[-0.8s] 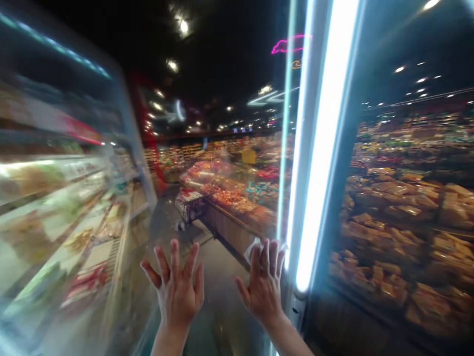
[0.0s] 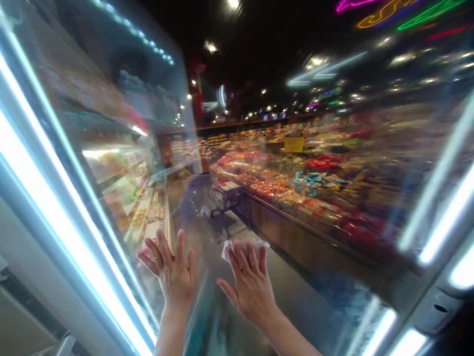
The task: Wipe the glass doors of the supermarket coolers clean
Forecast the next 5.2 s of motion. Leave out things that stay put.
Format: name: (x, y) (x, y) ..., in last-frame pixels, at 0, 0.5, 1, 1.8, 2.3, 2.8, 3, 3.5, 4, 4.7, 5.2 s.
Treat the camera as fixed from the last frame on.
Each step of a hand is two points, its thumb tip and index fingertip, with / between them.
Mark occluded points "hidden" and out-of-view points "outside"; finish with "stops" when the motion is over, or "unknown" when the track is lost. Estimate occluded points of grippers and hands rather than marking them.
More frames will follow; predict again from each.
white cleaning wipe: (245, 252) (188, 237) (231, 181) outside (432, 97) (309, 114) (266, 108) (155, 144) (139, 138) (280, 193) (391, 221)
left hand: (189, 250)/(180, 232) (157, 252)/(141, 236) (185, 232)/(173, 212) (314, 156)/(329, 111) (308, 140)/(308, 98) (223, 165)/(209, 132) (196, 166)/(180, 137) (126, 180)/(109, 154) (128, 194)/(107, 167) (218, 233)/(218, 210) (274, 246)/(280, 223)
right hand: (216, 264)/(228, 233) (156, 267)/(169, 228) (195, 230)/(210, 191) (367, 118)/(442, 38) (341, 145)/(415, 62) (258, 171)/(280, 101) (220, 172)/(237, 103) (123, 182)/(125, 127) (119, 199)/(122, 151) (239, 228)/(260, 191) (340, 243)/(373, 213)

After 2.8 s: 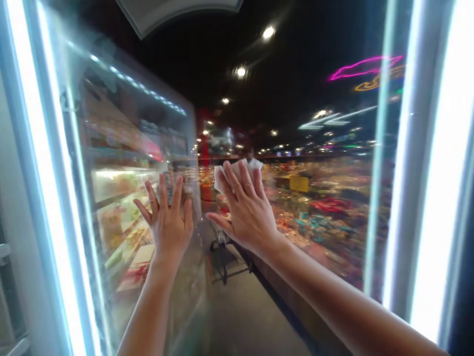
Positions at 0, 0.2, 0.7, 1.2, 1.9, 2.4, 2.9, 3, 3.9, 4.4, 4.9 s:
white cleaning wipe: (238, 175) (209, 168) (138, 181) (129, 175) (229, 232) (329, 277) (333, 286) (324, 253) (176, 275) (168, 260) (216, 249)
left hand: (184, 201)/(175, 177) (165, 200)/(156, 178) (115, 203)/(109, 182) (115, 213)/(105, 191) (179, 261)/(174, 238) (230, 285)/(227, 260) (231, 291)/(229, 267) (222, 288)/(218, 265) (149, 272)/(137, 251) (137, 281)/(125, 259) (175, 269)/(166, 246)
right hand: (203, 211)/(216, 165) (176, 207)/(189, 163) (110, 204)/(120, 168) (105, 217)/(115, 182) (195, 259)/(210, 227) (288, 293)/(311, 266) (290, 290)/(321, 264) (278, 278)/(309, 251) (161, 280)/(169, 256) (148, 279)/(148, 255) (191, 272)/(197, 247)

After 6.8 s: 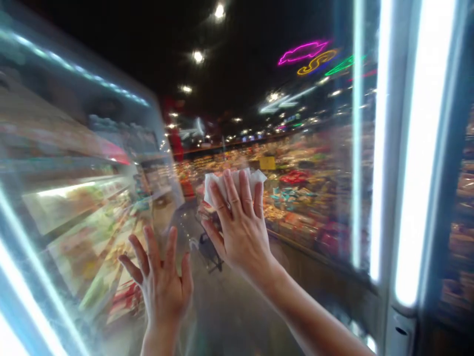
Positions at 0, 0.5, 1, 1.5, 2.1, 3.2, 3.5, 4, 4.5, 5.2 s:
white cleaning wipe: (234, 187) (165, 195) (136, 210) (176, 250) (255, 211) (366, 170) (334, 234) (265, 243) (185, 239) (149, 274)
left hand: (184, 254)/(172, 231) (126, 266)/(104, 243) (112, 270)/(90, 248) (132, 274)/(105, 257) (207, 254)/(202, 229) (286, 242)/(294, 211) (284, 251)/(291, 222) (215, 262)/(213, 237) (147, 273)/(129, 252) (113, 283)/(87, 262)
right hand: (205, 225)/(211, 186) (139, 232)/(143, 194) (113, 245)/(109, 211) (158, 276)/(154, 246) (226, 243)/(238, 205) (318, 207)/(346, 166) (300, 252)/(317, 220) (239, 264)/(249, 235) (160, 268)/(164, 237) (129, 293)/(129, 262)

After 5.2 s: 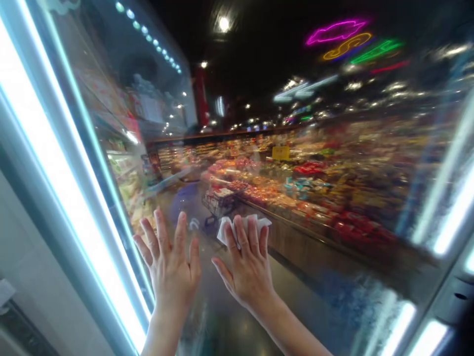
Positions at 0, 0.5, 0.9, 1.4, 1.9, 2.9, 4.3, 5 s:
white cleaning wipe: (243, 230) (279, 232) (349, 200) (413, 214) (406, 231) (274, 255) (353, 242) (425, 213)
left hand: (192, 239)/(182, 214) (235, 235)/(234, 207) (294, 222)/(308, 191) (364, 236)/(386, 208) (358, 256)/(376, 231) (238, 266)/(246, 248) (323, 260)/(329, 234) (340, 248)/(348, 224)
right hand: (213, 249)/(228, 217) (252, 245)/(267, 217) (312, 229)/(336, 192) (374, 245)/(398, 208) (367, 258)/(392, 226) (248, 276)/(263, 248) (324, 275)/(327, 237) (381, 238)/(399, 204)

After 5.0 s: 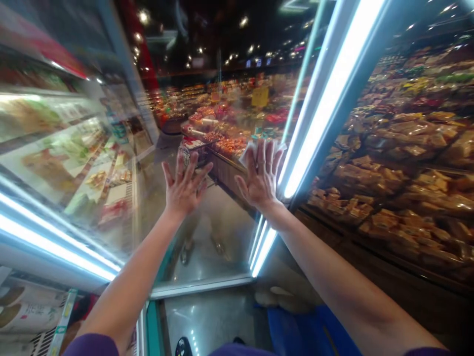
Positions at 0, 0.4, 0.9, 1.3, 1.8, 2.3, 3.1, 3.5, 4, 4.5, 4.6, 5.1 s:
white cleaning wipe: (262, 154) (200, 187) (146, 207) (144, 214) (155, 195) (135, 192) (145, 199) (174, 204) (179, 202) (208, 196) (225, 189) (238, 191)
left hand: (204, 185)/(208, 165) (169, 202)/(173, 187) (126, 220)/(130, 207) (128, 221)/(132, 208) (129, 221)/(131, 209) (127, 222)/(124, 211) (128, 222)/(125, 213) (127, 223)/(124, 213) (134, 223)/(127, 214) (178, 205)/(182, 190) (177, 206)/(182, 191) (175, 206)/(179, 193)
right hand: (234, 177)/(246, 147) (188, 208)/(182, 184) (154, 222)/(129, 215) (152, 226)/(128, 218) (156, 217)/(137, 206) (139, 211)/(116, 196) (145, 212)/(127, 198) (166, 217)/(156, 204) (171, 213)/(168, 198) (200, 204)/(204, 188) (208, 201)/(216, 187) (216, 202)/(229, 188)

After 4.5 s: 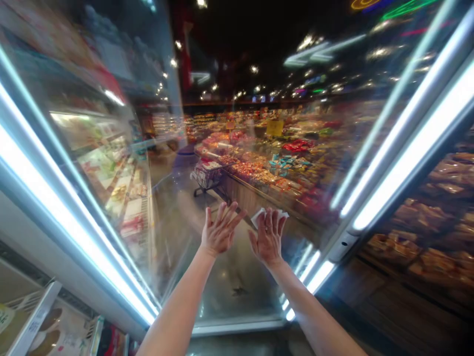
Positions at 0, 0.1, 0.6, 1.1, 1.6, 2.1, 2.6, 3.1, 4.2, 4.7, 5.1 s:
white cleaning wipe: (269, 219) (290, 213) (304, 216) (280, 222) (274, 189) (257, 160) (195, 168) (170, 159) (347, 148) (307, 220) (288, 229)
left hand: (232, 225)/(244, 210) (231, 226)/(243, 211) (229, 226)/(242, 212) (229, 226)/(242, 212) (230, 227)/(242, 212) (204, 208)/(208, 190) (156, 190)/(141, 166) (144, 190)/(130, 165) (283, 183)/(309, 156) (270, 231)/(287, 216) (252, 235)/(270, 222)
right hand: (254, 226)/(268, 210) (264, 224)/(283, 209) (273, 225)/(297, 212) (262, 228)/(281, 213) (249, 203)/(266, 181) (229, 187)/(249, 159) (173, 182)/(176, 150) (157, 186)/(146, 156) (301, 175)/(341, 138) (285, 230)/(304, 214) (269, 236)/(284, 221)

